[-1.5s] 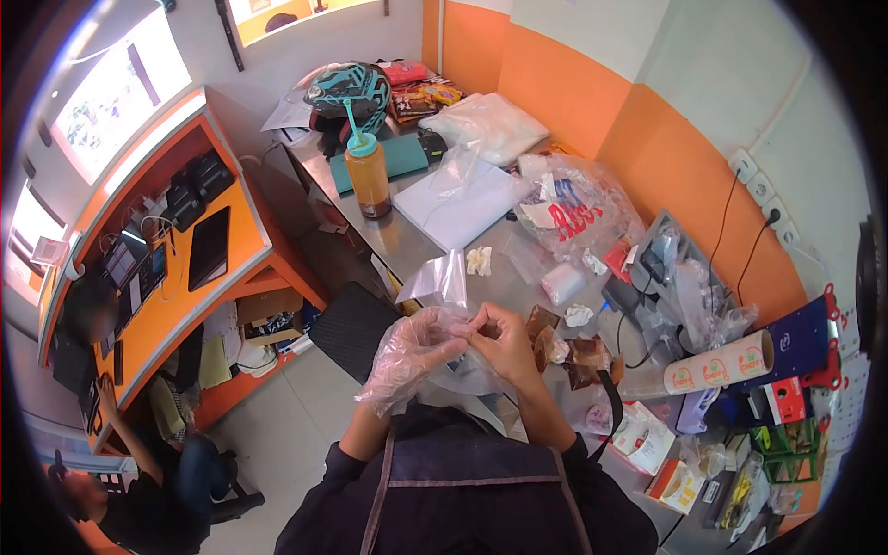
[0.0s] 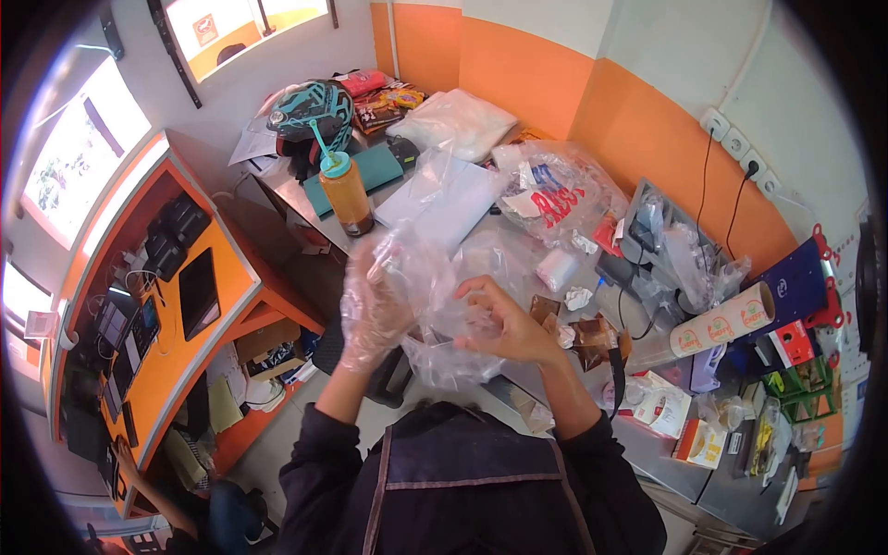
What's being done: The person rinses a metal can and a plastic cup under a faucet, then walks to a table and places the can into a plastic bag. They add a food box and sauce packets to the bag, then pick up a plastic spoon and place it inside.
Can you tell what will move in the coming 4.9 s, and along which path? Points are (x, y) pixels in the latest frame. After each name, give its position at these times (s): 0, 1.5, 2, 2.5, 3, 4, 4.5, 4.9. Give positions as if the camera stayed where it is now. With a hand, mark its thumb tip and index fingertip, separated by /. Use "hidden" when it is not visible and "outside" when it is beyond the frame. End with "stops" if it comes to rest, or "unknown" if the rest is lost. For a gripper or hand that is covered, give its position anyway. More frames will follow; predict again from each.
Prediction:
clear plastic carrier bag: (455, 316) (365, 406) (504, 346) (574, 336) (586, 316) (449, 285) (502, 261) (465, 254)
red and white food box: (655, 405) (655, 405) (655, 405) (670, 392) (721, 297) (465, 303) (489, 286) (452, 271)
left hand: (426, 292)/(406, 249) (327, 411)/(339, 410) (434, 325)/(424, 284) (544, 281)/(525, 242) (604, 256)/(597, 221) (440, 345)/(477, 336) (431, 247)/(455, 227) (410, 227)/(435, 219)
right hand: (464, 334)/(463, 297) (417, 363)/(400, 334) (678, 393)/(687, 363) (664, 424)/(682, 374) (733, 357)/(735, 258) (488, 337)/(460, 283) (516, 312)/(502, 258) (474, 304)/(478, 247)

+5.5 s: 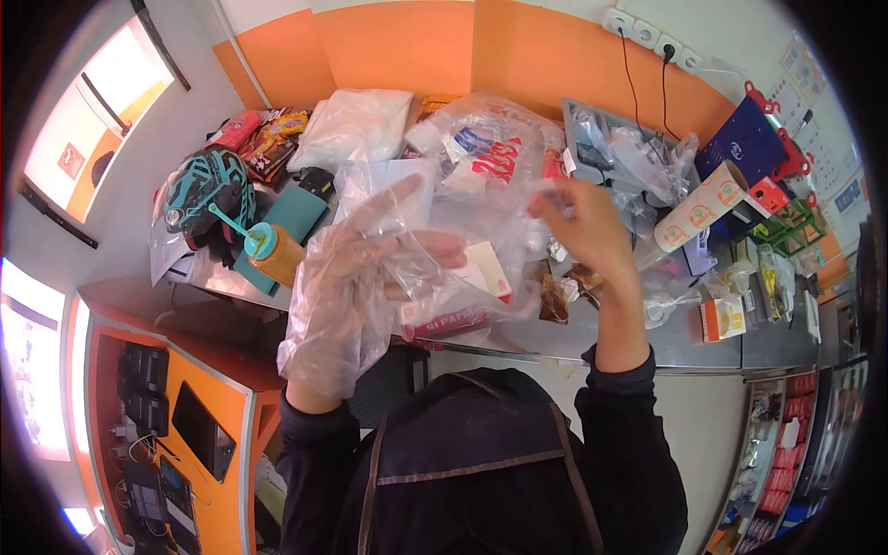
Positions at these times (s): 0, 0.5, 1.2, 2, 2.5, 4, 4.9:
clear plastic carrier bag: (465, 264) (446, 261) (475, 287) (534, 231) (537, 225) (454, 275) (486, 256)
red and white food box: (458, 293) (453, 293) (478, 276) (510, 230) (512, 224) (453, 292) (481, 266)
left hand: (397, 235)/(413, 194) (399, 194)/(410, 195) (425, 255)/(437, 246) (452, 226)/(429, 220) (466, 219)/(442, 215) (411, 264)/(409, 254) (409, 226)/(399, 239)
right hand: (536, 213)/(539, 205) (453, 190)/(466, 179) (517, 255)/(509, 219) (646, 145)/(647, 129) (672, 126)/(669, 121) (438, 263)/(437, 263) (546, 252)/(556, 232)

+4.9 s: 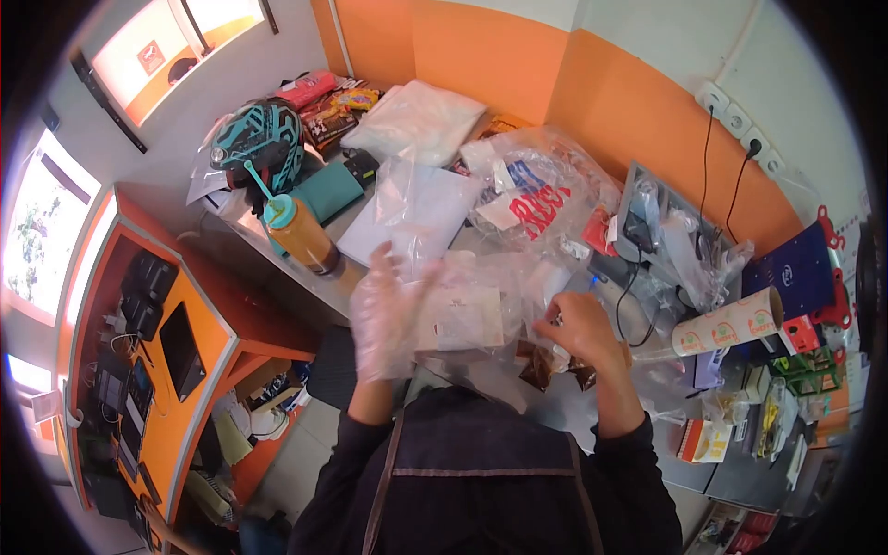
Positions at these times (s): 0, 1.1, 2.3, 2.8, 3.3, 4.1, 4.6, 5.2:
clear plastic carrier bag: (472, 308) (449, 316) (455, 332) (466, 299) (498, 311) (516, 295) (517, 298) (504, 315)
red and white food box: (462, 318) (462, 313) (474, 334) (466, 318) (506, 310) (525, 291) (525, 295) (516, 310)
small thin white packet: hidden hidden hidden hidden hidden hidden (748, 287) (765, 298)
left hand: (403, 255)/(394, 261) (444, 284)/(461, 277) (424, 275)/(439, 238) (447, 262)/(459, 239) (482, 315)/(493, 289) (518, 283)/(506, 265) (522, 284)/(505, 268) (515, 297)/(493, 281)
right hand: (537, 325)/(559, 307) (386, 393)/(366, 377) (482, 310)/(441, 300) (460, 354)/(459, 366) (656, 384)/(648, 371) (718, 307)/(717, 305) (749, 288)/(748, 284) (759, 302)/(760, 296)

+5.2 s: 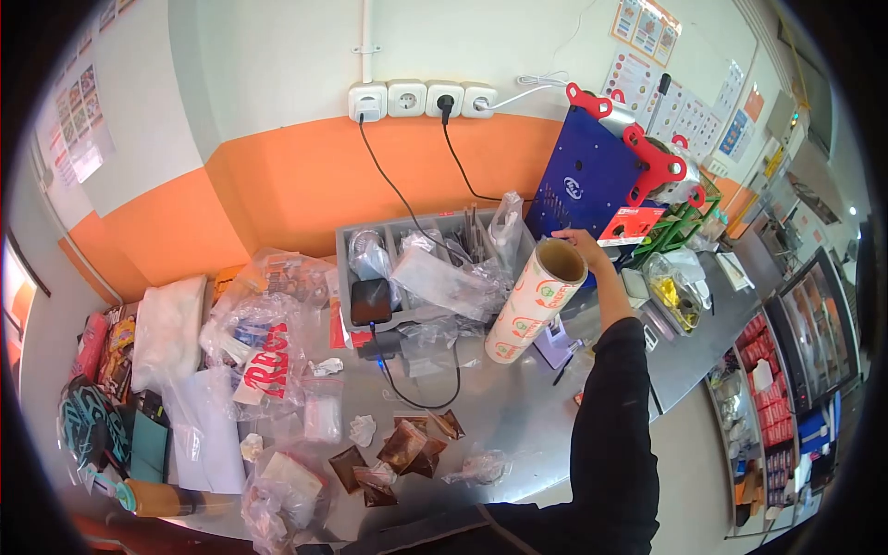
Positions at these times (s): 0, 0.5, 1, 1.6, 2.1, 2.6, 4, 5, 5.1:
clear plastic carrier bag: (284, 495) (288, 494) (282, 497) (284, 489) (277, 499) (256, 509) (264, 512) (265, 503) (266, 503)
red and white food box: (290, 486) (292, 487) (286, 486) (288, 481) (283, 489) (269, 513) (273, 524) stops
small thin white packet: (559, 234) (549, 233) (538, 231) (532, 227) (397, 349) (243, 480) (289, 504) (265, 511) (263, 510)
left hand: (275, 482)/(261, 471) (277, 489)/(266, 479) (267, 487)/(255, 479) (260, 487)/(250, 480) (261, 490)/(249, 479) (262, 517)/(259, 508) (257, 512)/(245, 502) (264, 504)/(251, 497) (265, 501)/(253, 497)
right hand: (555, 246)/(552, 237) (550, 247)/(549, 244) (538, 244)/(539, 239) (536, 210)/(535, 215) (346, 332)/(336, 335) (242, 487)/(237, 482) (284, 507)/(276, 503) (274, 517)/(266, 507) (272, 517)/(261, 504)

